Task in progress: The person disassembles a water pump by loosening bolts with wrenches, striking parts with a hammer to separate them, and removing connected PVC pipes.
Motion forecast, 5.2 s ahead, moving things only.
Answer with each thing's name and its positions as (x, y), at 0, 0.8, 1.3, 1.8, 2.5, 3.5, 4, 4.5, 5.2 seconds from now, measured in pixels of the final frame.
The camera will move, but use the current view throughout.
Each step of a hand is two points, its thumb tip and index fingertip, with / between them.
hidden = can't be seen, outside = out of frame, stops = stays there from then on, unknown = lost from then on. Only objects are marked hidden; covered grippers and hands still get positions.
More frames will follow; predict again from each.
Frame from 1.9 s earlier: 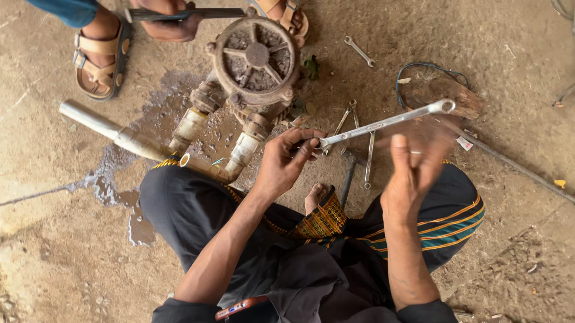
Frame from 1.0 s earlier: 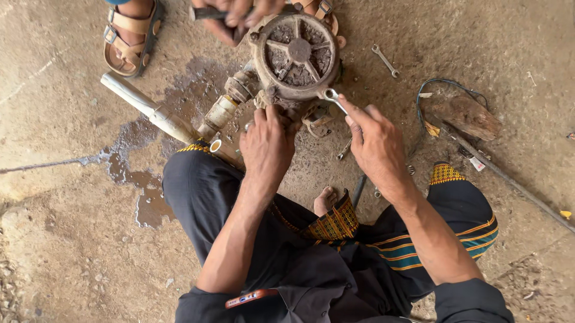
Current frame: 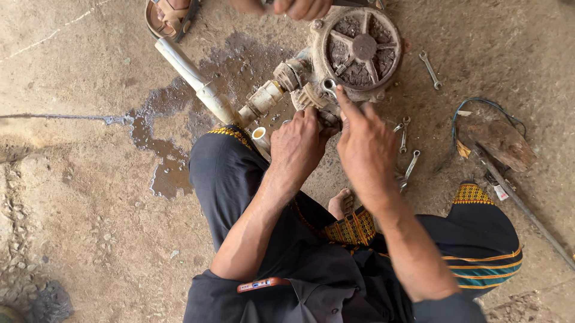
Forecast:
long silver ring wrench: (340, 100) (346, 98) (340, 101) (343, 116) (343, 119) (352, 135) stops
hammer with dark handle: (388, 199) (388, 199) (388, 199) (388, 199) (388, 199) (384, 180) (473, 98) (378, 85) (369, 95)
left hand: (330, 130)/(310, 119) (331, 24)/(312, 29) (335, 17)/(302, 16) (338, 28)/(298, 13) (338, 117)/(332, 113) (345, 99)/(345, 129) stops
right hand: (349, 127)/(342, 93) (340, 122)/(345, 85) (344, 122)/(349, 84) (353, 144)/(354, 108) (352, 143)/(352, 109) (395, 177)/(392, 185) (451, 130)/(439, 132) (380, 109)/(395, 120) (379, 110)/(392, 118)

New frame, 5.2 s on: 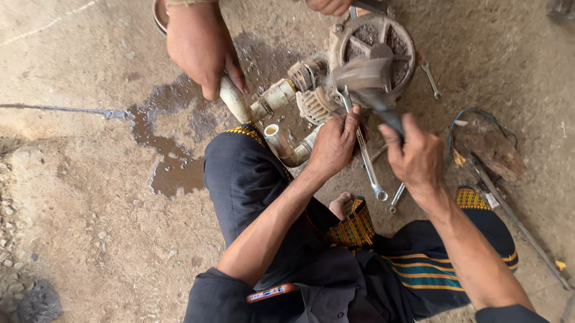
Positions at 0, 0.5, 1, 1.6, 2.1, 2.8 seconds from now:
hammer with dark handle: (383, 108) (383, 97) (398, 96) (400, 95) (385, 102) (410, 240)
left hand: (356, 107)/(354, 138) (356, 108)/(354, 136) (357, 108)/(360, 139) (358, 106)/(359, 138) (358, 105)/(361, 137) (365, 33)/(340, 6)
right hand: (392, 123)/(402, 131) (389, 115)/(402, 122) (396, 118)/(408, 125) (397, 114)/(408, 121) (391, 119)/(403, 125) (402, 245)/(408, 242)

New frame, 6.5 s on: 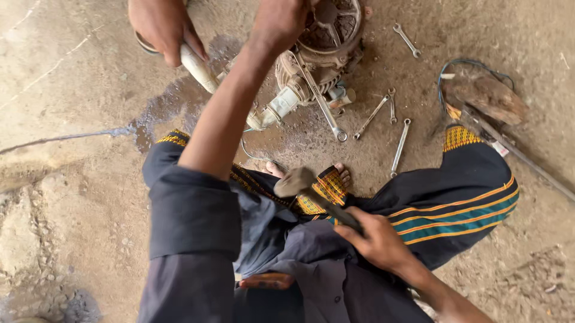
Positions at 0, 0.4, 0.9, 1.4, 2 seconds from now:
hammer with dark handle: (323, 203) (368, 206) (439, 141) (392, 19) (418, 78)
right hand: (341, 230)/(346, 224) (372, 229)/(381, 236) (423, 164)/(419, 164) (383, 28)/(382, 32) (420, 99)/(400, 103)

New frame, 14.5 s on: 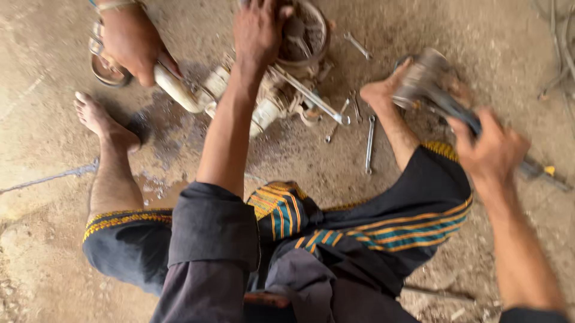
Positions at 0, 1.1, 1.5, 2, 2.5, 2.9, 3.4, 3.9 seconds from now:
hammer with dark handle: (454, 108) (421, 197) (414, 198) (407, 200) (402, 194) (427, 156) (404, 124) (353, 91)
water pump with white PVC pipes: (292, 58) (275, 55) (265, 59) (267, 59) (268, 64) (258, 57) stops
right hand: (449, 121)/(466, 127) (410, 195)/(412, 206) (402, 196)/(405, 209) (395, 197)/(400, 208) (415, 194)/(391, 203) (429, 173)/(398, 176) (374, 108)/(370, 122) (338, 95)/(336, 106)

